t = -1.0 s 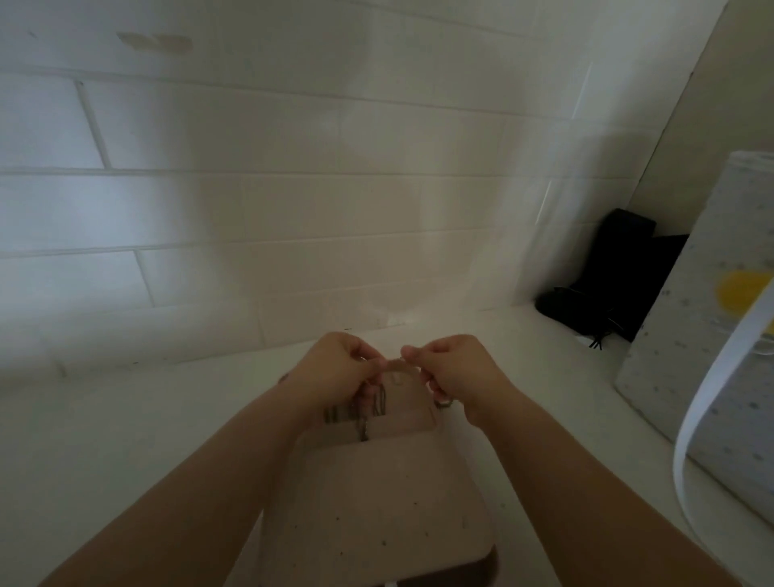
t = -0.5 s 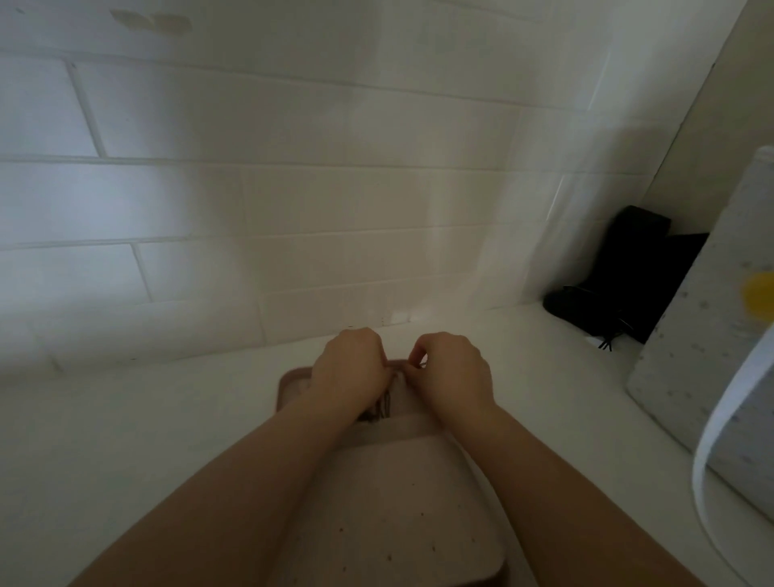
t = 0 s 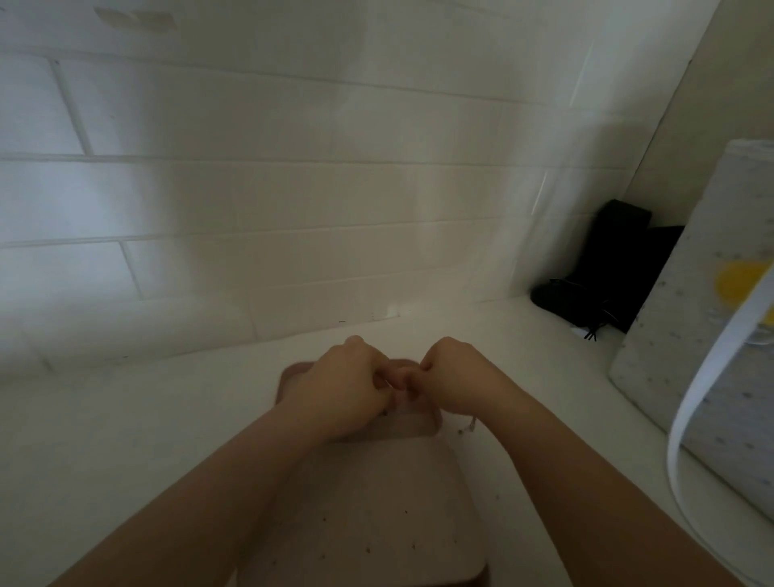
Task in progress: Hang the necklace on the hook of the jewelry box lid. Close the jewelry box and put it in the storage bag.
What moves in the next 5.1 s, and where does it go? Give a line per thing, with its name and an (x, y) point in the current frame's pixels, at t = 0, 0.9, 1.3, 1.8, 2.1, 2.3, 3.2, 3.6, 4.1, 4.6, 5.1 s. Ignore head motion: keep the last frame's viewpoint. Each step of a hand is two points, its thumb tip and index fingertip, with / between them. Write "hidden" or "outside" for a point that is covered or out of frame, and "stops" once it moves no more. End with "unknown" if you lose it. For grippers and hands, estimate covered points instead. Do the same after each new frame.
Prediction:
pink jewelry box: (369, 484) (369, 484) (369, 484) (369, 484) (369, 484) (363, 482) (366, 481) (365, 491) (368, 580) (372, 554) (371, 537)
thin chain necklace: (467, 424) (395, 406) (397, 390) (390, 399) (392, 395) (396, 387) (416, 364) (419, 379) hidden hidden hidden
left hand: (402, 385)/(412, 382) (349, 407)/(353, 404) (365, 425)/(352, 421) (343, 400)/(344, 409) (298, 369)/(290, 348) (290, 351)/(297, 341) (280, 350)/(290, 310) (279, 365)/(290, 327) outside/(287, 521) outside outside/(354, 518)
right hand: (403, 377)/(421, 388) (403, 395)/(402, 386) (407, 378)/(398, 375) (392, 379)/(412, 403) (411, 369)/(398, 372) (422, 373)/(413, 370) (422, 420)/(400, 406) (451, 405)/(434, 403) (478, 533)/(462, 489) outside/(469, 549) outside/(438, 483)

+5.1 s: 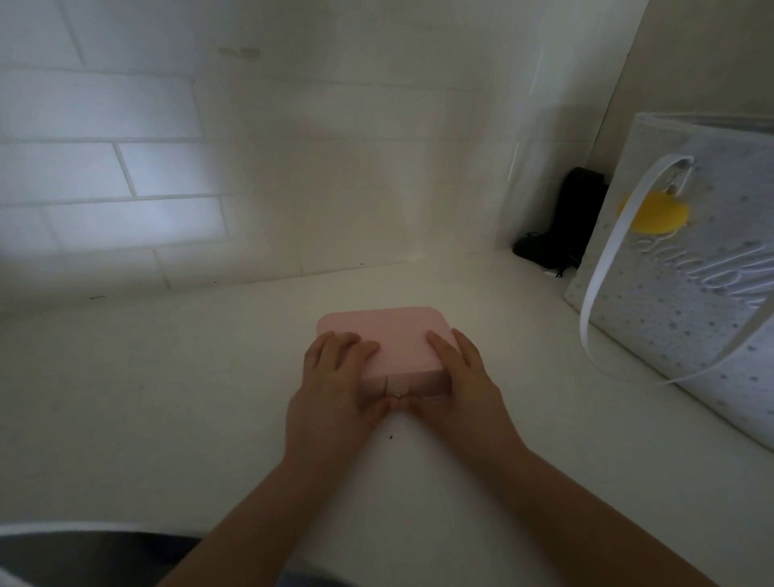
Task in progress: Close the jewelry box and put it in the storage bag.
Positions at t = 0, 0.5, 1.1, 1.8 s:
pink jewelry box: (387, 352) (388, 344) outside outside
left hand: (394, 391)/(377, 338) (360, 345)/(337, 318) outside (748, 170)/(769, 154)
right hand: (400, 396)/(427, 326) (432, 346)/(428, 335) outside outside

